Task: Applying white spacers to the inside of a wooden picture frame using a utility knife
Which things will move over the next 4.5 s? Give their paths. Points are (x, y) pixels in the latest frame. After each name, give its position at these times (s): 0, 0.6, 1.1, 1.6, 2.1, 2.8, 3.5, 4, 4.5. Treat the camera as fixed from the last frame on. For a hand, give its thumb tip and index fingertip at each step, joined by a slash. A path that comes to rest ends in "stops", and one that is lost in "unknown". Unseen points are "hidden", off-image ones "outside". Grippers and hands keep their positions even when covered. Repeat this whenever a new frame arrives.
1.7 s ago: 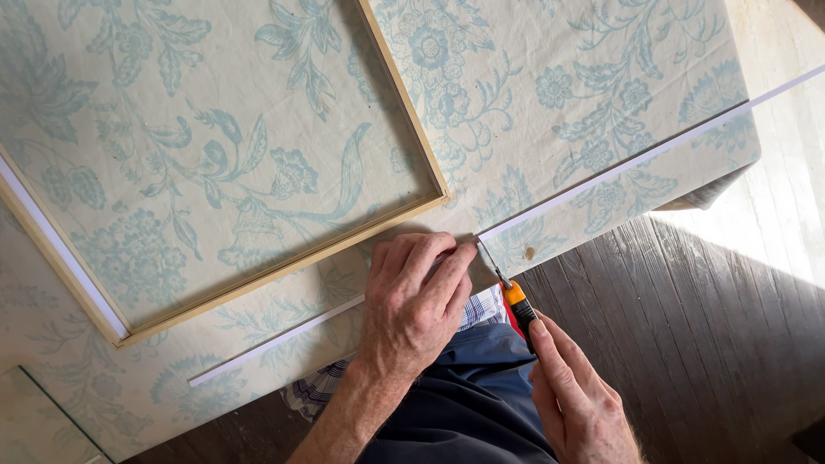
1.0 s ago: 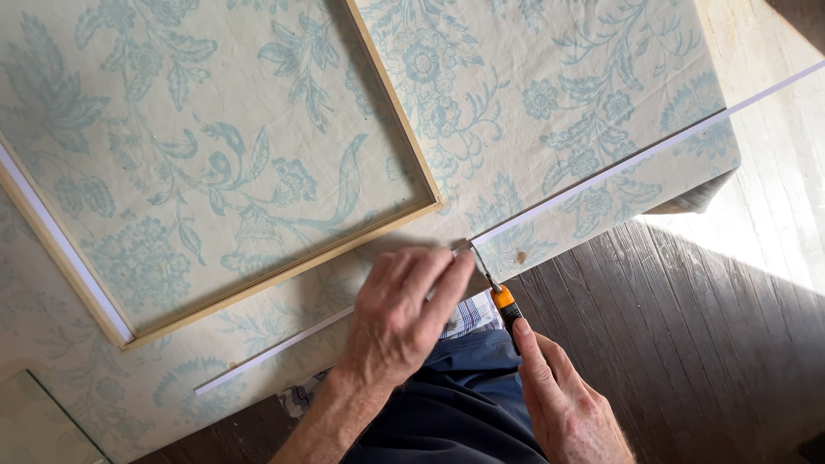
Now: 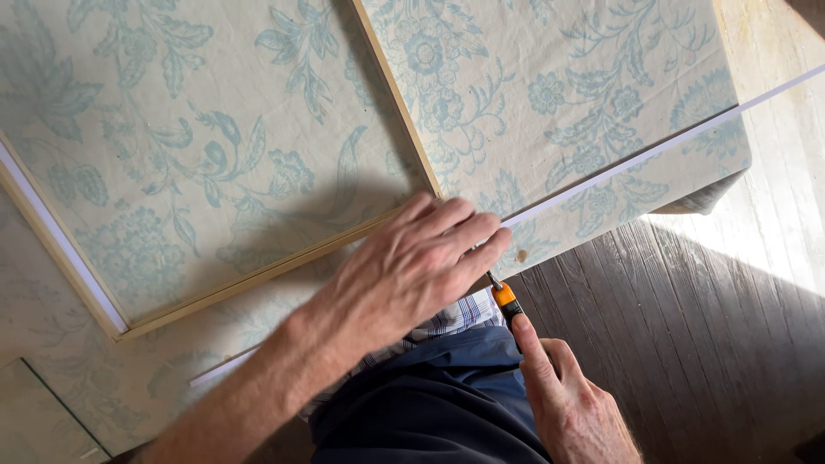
orange and black utility knife: (512, 311) (513, 313) (512, 315) (513, 318) (527, 327) (511, 314) (510, 316) (514, 313) (507, 310)
left hand: (463, 250)/(498, 225) (466, 244)/(461, 233) (469, 236)/(464, 238) (472, 238)/(470, 241) (467, 237)/(469, 234) (469, 236)/(469, 241) (465, 233)/(468, 239) (463, 238)/(463, 246) (460, 236)/(469, 233)
right hand: (532, 371)/(523, 322) (539, 376)/(522, 323) (543, 376)/(523, 327) (543, 385)/(523, 331) (532, 382)/(537, 334) (518, 371)/(522, 320) (521, 372)/(522, 322) (533, 375)/(524, 320) (518, 366)/(519, 317)

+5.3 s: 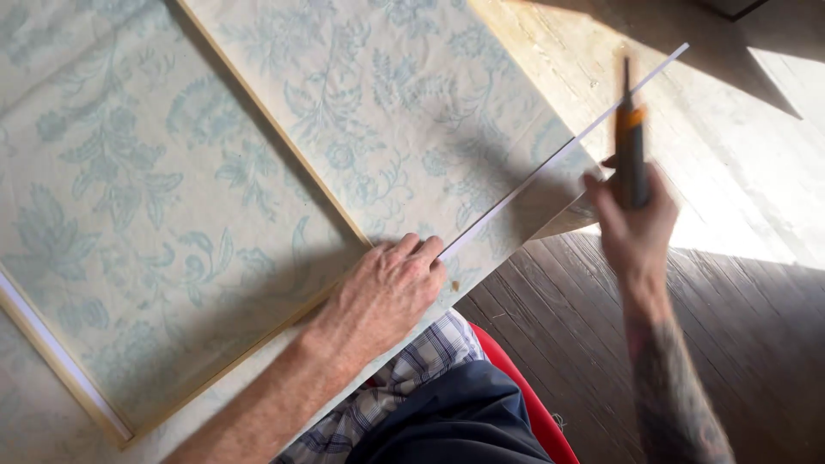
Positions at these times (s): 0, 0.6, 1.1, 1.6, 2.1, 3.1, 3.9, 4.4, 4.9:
orange and black utility knife: (629, 139) outside (392, 15) (463, 183) (419, 284) (474, 157) hidden hidden hidden
white spacer strip: hidden (293, 390) (299, 381) (306, 381) (306, 381) (311, 376) (291, 352) (282, 326) (283, 335)
long white spacer strip: (554, 157) (407, 58) (327, 95) stops
left hand: (410, 278)/(419, 283) (488, 322)/(472, 316) (352, 369)/(342, 360) (388, 359)/(378, 334) (425, 290)/(432, 260) (260, 426)/(249, 418) (184, 424)/(182, 417) (188, 394)/(173, 384) (168, 397)/(172, 378)
right hand: (589, 176)/(604, 170) outside (392, 30)/outside (446, 234)/(473, 171) (513, 296)/(470, 293) (470, 195)/(474, 155) (385, 270)/(380, 271) (370, 246)/(367, 245) (373, 257)/(364, 254)

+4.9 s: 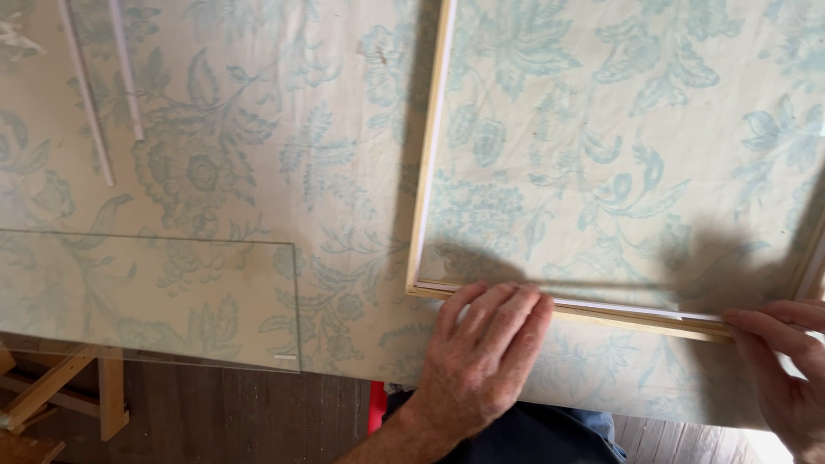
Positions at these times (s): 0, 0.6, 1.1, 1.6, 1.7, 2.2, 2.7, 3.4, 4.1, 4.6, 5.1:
white spacer strip: (580, 304) (590, 314) (590, 313) (591, 313) (593, 312) (588, 314) (555, 311) (642, 321) (614, 314) (621, 313) (627, 310)
left hand: (538, 318)/(548, 300) (526, 312)/(539, 302) (514, 306)/(527, 299) (507, 308)/(520, 296) (507, 307)/(520, 297) (521, 305)/(532, 300) (530, 309)/(538, 298) (696, 325)/(717, 320) (713, 322)/(745, 329) (740, 340)/(756, 343) (738, 343)/(747, 338)
right hand: (737, 323)/(739, 314) outside outside/(821, 334) outside outside (819, 356)/(811, 338) outside outside/(819, 343) (802, 353)/(806, 337) (803, 354)/(800, 337) outside

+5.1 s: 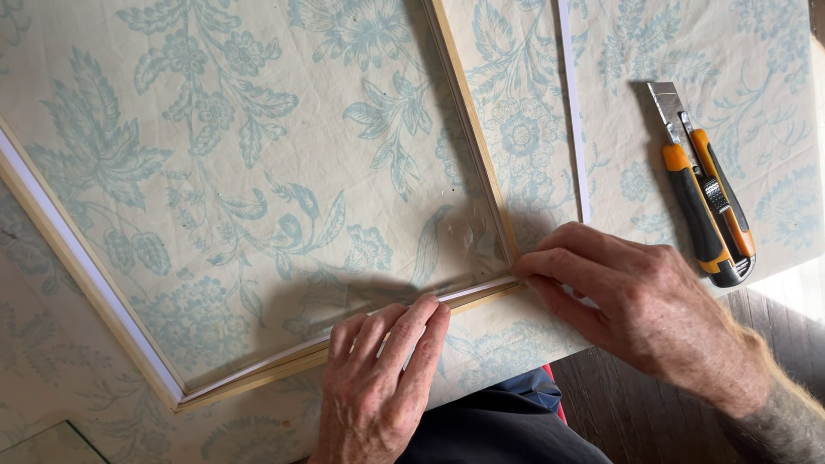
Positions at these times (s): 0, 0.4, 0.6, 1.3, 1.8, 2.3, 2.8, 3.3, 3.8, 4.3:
orange and black utility knife: (703, 188) (703, 188) (703, 188) (703, 188) (703, 188) (703, 188) (703, 188) (703, 188) (719, 331) (582, 409)
white spacer strip: (348, 331) (337, 337) (332, 339) (327, 339) (324, 339) (329, 336) (405, 422) (431, 440) (434, 415) (449, 408)
left hand: (434, 320)/(443, 310) (426, 327)/(437, 312) (421, 326)/(432, 314) (422, 328)/(433, 317) (358, 325)/(359, 316) (328, 312)/(344, 329) (398, 428)/(399, 443) (513, 386)/(538, 383) (517, 361)/(533, 353) (553, 351)/(562, 348)
right hand: (535, 288)/(515, 268) (550, 289)/(508, 267) (515, 287)/(506, 269) (504, 304)/(499, 282) (504, 289)/(488, 270) (510, 294)/(497, 276) (591, 376)/(579, 345) (698, 252)/(763, 190) (689, 361)/(695, 333) (571, 441)/(605, 391)

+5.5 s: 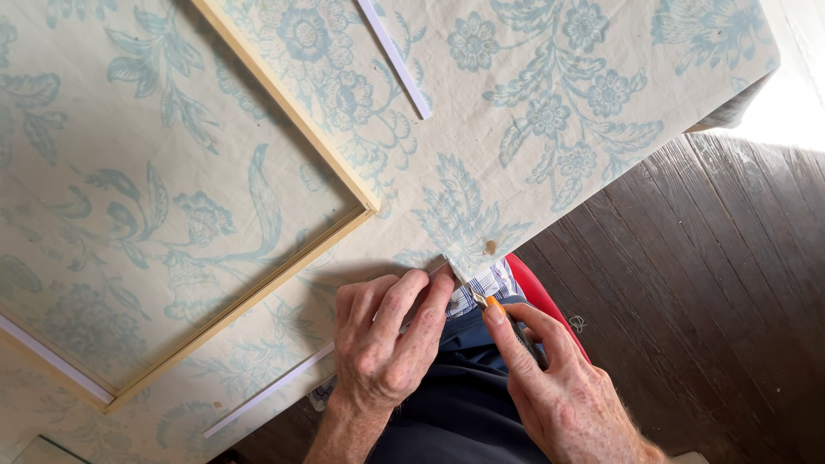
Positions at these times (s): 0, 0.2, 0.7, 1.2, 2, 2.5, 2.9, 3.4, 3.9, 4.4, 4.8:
orange and black utility knife: (503, 322) (503, 318) (504, 309) (507, 306) (522, 52) (520, 54) stops
white spacer strip: (327, 349) (329, 345) (310, 350) (310, 346) (296, 374) (179, 340) (202, 325) (157, 354) (159, 343) (162, 339) (173, 339)
left hand: (441, 282)/(448, 271) (440, 279)/(448, 271) (433, 290)/(440, 270) (432, 288)/(441, 267) (347, 347)/(330, 344) (183, 314)/(188, 320) (207, 298)/(203, 303) (203, 325)/(205, 303) (209, 305)/(228, 294) (221, 322)/(221, 305) (179, 368)/(194, 326)
right hand: (523, 362)/(490, 313) (529, 368)/(492, 315) (547, 357)/(498, 307) (526, 346)/(501, 303) (502, 131)/(481, 74) unknown

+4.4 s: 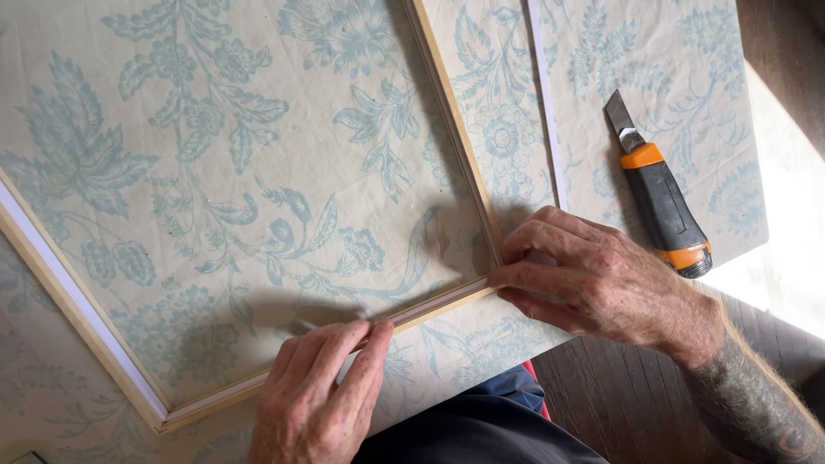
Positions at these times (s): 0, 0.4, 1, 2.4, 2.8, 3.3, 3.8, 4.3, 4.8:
white spacer strip: (330, 345) (320, 347) (354, 331) (317, 334) (324, 324) (331, 316) (367, 319) (344, 452) outside
left hand: (379, 339)/(386, 323) (358, 375)/(367, 338) (348, 371)/(345, 349) (294, 389)/(293, 387) (288, 447)/(284, 450) outside outside/(262, 429) outside outside
right hand: (503, 298)/(488, 278) (497, 306)/(480, 283) (521, 267)/(503, 249) (479, 277)/(462, 257) (475, 271)/(467, 248) (479, 268)/(465, 255) (525, 302)/(524, 299) (500, 366)/(502, 363) outside

